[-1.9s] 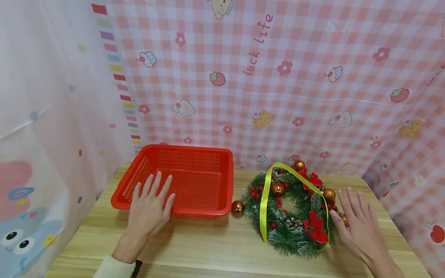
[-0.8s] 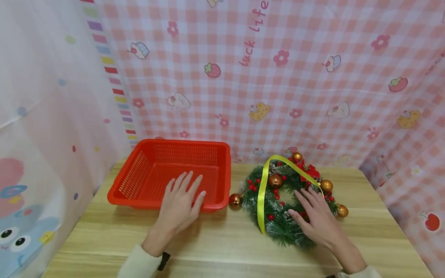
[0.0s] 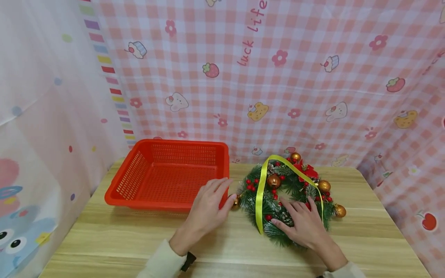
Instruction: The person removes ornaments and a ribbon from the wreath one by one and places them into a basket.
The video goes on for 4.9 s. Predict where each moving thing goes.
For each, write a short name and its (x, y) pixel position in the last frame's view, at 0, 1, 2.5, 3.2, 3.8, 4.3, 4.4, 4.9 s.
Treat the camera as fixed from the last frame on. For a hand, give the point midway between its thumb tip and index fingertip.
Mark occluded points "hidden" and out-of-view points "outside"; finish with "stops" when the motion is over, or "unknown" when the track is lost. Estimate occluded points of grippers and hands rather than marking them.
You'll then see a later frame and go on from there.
left hand: (233, 185) (249, 190) (251, 190) (246, 187) (248, 183) (252, 182) (253, 183) (258, 188)

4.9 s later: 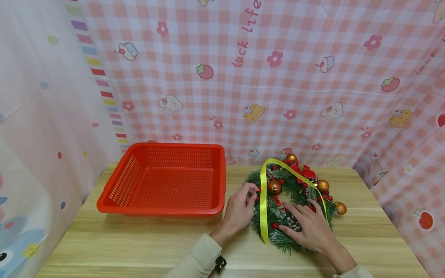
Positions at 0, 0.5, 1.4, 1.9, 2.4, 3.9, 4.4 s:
shiny copper ball ornament: hidden hidden (239, 214) (214, 198) (186, 192) (194, 170) (194, 170)
left hand: (255, 190) (256, 193) (247, 186) (222, 172) (193, 170) (218, 176) (227, 182)

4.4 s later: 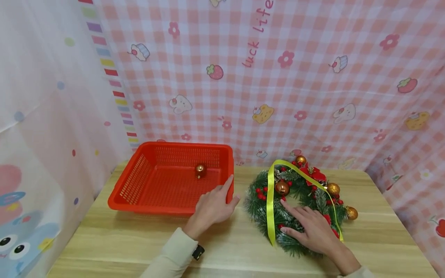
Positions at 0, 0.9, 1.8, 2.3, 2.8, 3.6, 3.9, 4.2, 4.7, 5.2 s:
shiny copper ball ornament: (282, 188) (282, 188) (282, 188) (282, 188) (282, 188) (283, 201) (284, 202) (283, 194) (279, 185) (288, 193)
left hand: (235, 183) (236, 183) (236, 183) (236, 184) (235, 184) (276, 194) (279, 194) (275, 185) (270, 175) (280, 182)
right hand: (278, 211) (284, 215) (313, 199) (310, 198) (306, 198) unknown

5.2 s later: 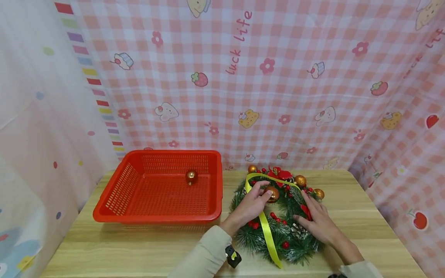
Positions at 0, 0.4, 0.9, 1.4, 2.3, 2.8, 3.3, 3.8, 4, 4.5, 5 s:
shiny copper ball ornament: (271, 195) (279, 199) (276, 196) (277, 195) (247, 188) (227, 184) (211, 183) (194, 184) stops
left hand: (267, 184) (276, 188) (275, 187) (273, 184) (246, 176) (227, 173) (210, 172) (194, 174) stops

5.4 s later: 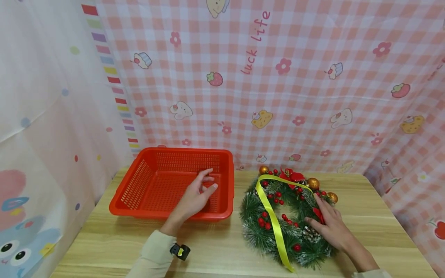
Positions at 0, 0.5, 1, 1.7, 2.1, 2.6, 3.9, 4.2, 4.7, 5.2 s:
shiny copper ball ornament: (201, 193) (189, 205) stops
left hand: (215, 175) (234, 183) (237, 187) stops

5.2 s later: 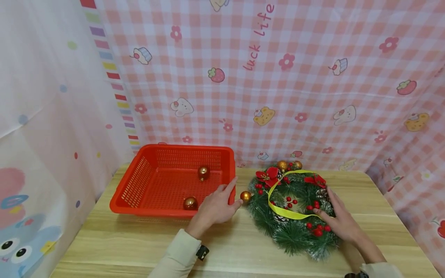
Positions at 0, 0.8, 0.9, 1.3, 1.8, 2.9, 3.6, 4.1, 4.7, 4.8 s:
gold ball ornament: (245, 197) (245, 197) (245, 197) (245, 197) (245, 197) hidden (261, 213) (267, 223) stops
left hand: (239, 185) (238, 185) (239, 185) (239, 185) (238, 185) (263, 199) (262, 197) (264, 197) stops
right hand: (316, 194) (269, 195) (268, 195) (271, 199) (276, 206) unknown

